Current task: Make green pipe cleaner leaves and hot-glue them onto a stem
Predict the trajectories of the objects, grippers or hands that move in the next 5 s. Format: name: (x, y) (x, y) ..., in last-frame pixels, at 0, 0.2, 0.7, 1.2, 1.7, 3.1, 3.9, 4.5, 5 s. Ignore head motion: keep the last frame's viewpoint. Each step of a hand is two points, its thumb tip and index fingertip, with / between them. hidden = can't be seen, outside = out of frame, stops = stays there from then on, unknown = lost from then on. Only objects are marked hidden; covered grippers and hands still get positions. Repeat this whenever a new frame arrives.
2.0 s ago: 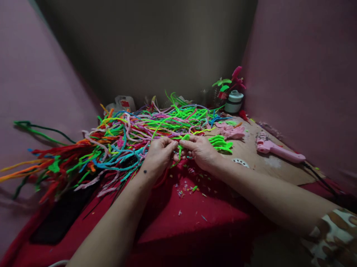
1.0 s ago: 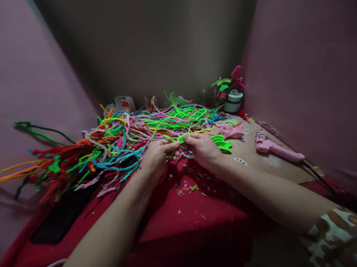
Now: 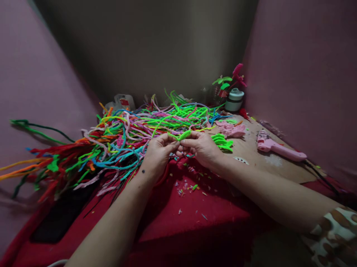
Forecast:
neon green pipe cleaner leaf: (184, 136) (183, 135) (185, 136) (186, 138) (186, 137) (191, 134) (219, 138) (231, 139) (231, 140)
left hand: (185, 143)/(181, 143) (186, 144)/(182, 144) (186, 143)/(181, 144) (181, 147)/(185, 148) (183, 146)/(180, 153) (183, 146)/(177, 156) (182, 136)/(178, 140) (212, 144)/(211, 147) (212, 147)/(209, 148)
right hand: (180, 143)/(182, 142) (181, 142)/(182, 141) (180, 140)/(184, 143) (181, 143)/(188, 146) (181, 142)/(181, 147) (181, 140)/(188, 146) (181, 146)/(171, 144) (179, 231)/(176, 242) unknown

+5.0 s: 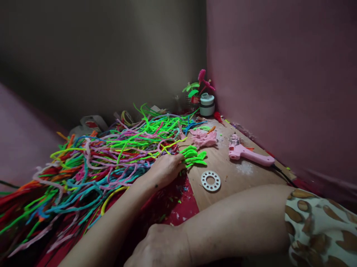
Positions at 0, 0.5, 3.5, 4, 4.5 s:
left hand: (183, 164)/(182, 165) (174, 155)/(174, 156) (181, 166)/(180, 167) (182, 167)/(182, 164) (178, 151)/(180, 152)

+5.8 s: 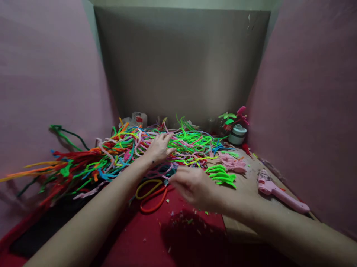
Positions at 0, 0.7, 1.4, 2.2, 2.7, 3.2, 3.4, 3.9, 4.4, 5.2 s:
curved neon green pipe cleaner: hidden (185, 128) (184, 112) (168, 123) (166, 120) (166, 116) (163, 113) (165, 118) (166, 117) (167, 128)
left hand: (174, 148)/(174, 135) (177, 154)/(177, 150) (168, 137)/(171, 132) (159, 135)/(158, 142) stops
right hand: (176, 183)/(173, 190) (190, 136)/(187, 134) (184, 138)/(178, 135) (195, 127)/(195, 125) (192, 134)/(191, 132) (192, 126)/(190, 126) (193, 127)/(190, 124) (192, 126)/(192, 129) (192, 131)/(192, 130) (198, 135)/(193, 132)

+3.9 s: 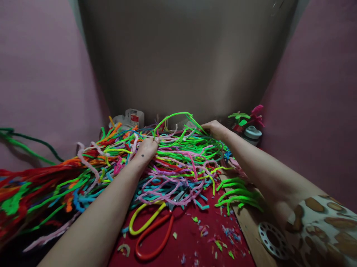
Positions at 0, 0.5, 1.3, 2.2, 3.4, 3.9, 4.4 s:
curved neon green pipe cleaner: (168, 117) (169, 116) (170, 129) (171, 118) hidden hidden hidden
bright green pipe cleaner: (197, 125) (197, 124) (200, 121) (207, 108) (185, 125) hidden hidden
pile of multicolored pipe cleaners: (132, 161) (132, 161) (132, 161) (132, 161) (132, 161) (134, 160) (135, 150)
left hand: (158, 139)/(157, 144) (159, 139)/(157, 144) (159, 139)/(157, 144) (159, 139)/(158, 144) (189, 159)/(188, 140) (183, 158)/(182, 155) (184, 142)/(183, 140)
right hand: (200, 127)/(200, 131) (200, 133)/(200, 132) (207, 137)/(200, 134) (204, 118)/(205, 118) (193, 138)/(192, 138) (195, 138)/(193, 137) (185, 137)/(184, 137)

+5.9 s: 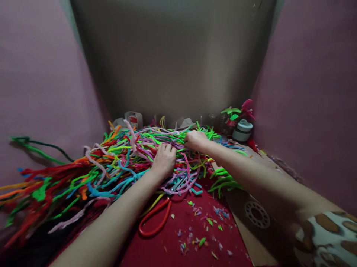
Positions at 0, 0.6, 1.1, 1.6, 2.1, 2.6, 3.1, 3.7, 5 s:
long green pipe cleaner: hidden (175, 128) (176, 121) (176, 126) (173, 132) (215, 74) (177, 155) (190, 189) (191, 184)
long green pipe cleaner: hidden hidden hidden hidden hidden (241, 67) (203, 193) (205, 192) (219, 185)
left hand: (174, 154)/(175, 153) (176, 158)/(180, 151) (177, 158)/(179, 153) (175, 157)/(179, 152) (175, 157)/(179, 151) (175, 155)/(180, 149) (194, 168)/(195, 169) (201, 178)/(195, 177) (197, 185)/(191, 172)
right hand: (186, 144)/(187, 143) (183, 134)/(183, 133) (188, 129)/(189, 128) (187, 132)/(188, 130) (184, 137)/(183, 135) (218, 94)/(218, 97) (192, 195)/(198, 191) (200, 203)/(198, 202) (210, 169)/(212, 171)

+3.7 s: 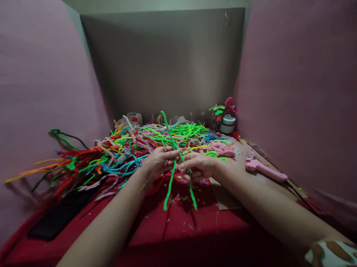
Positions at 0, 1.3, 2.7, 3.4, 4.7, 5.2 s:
long green pipe cleaner: (175, 161) (176, 159) (177, 163) (176, 162) (168, 167) (160, 149)
long green pipe cleaner: (184, 161) (196, 158) (187, 153) (183, 154) (193, 147) (187, 144)
left hand: (182, 152)/(179, 154) (179, 158)/(177, 152) (185, 158)/(184, 159) (182, 159)/(178, 162) (182, 159)/(182, 151) (183, 153)/(185, 148)
right hand: (179, 167)/(180, 169) (189, 147)/(192, 149) (183, 159)/(184, 156) (182, 161)/(181, 157) (185, 154)/(182, 157) (181, 152)/(180, 162)

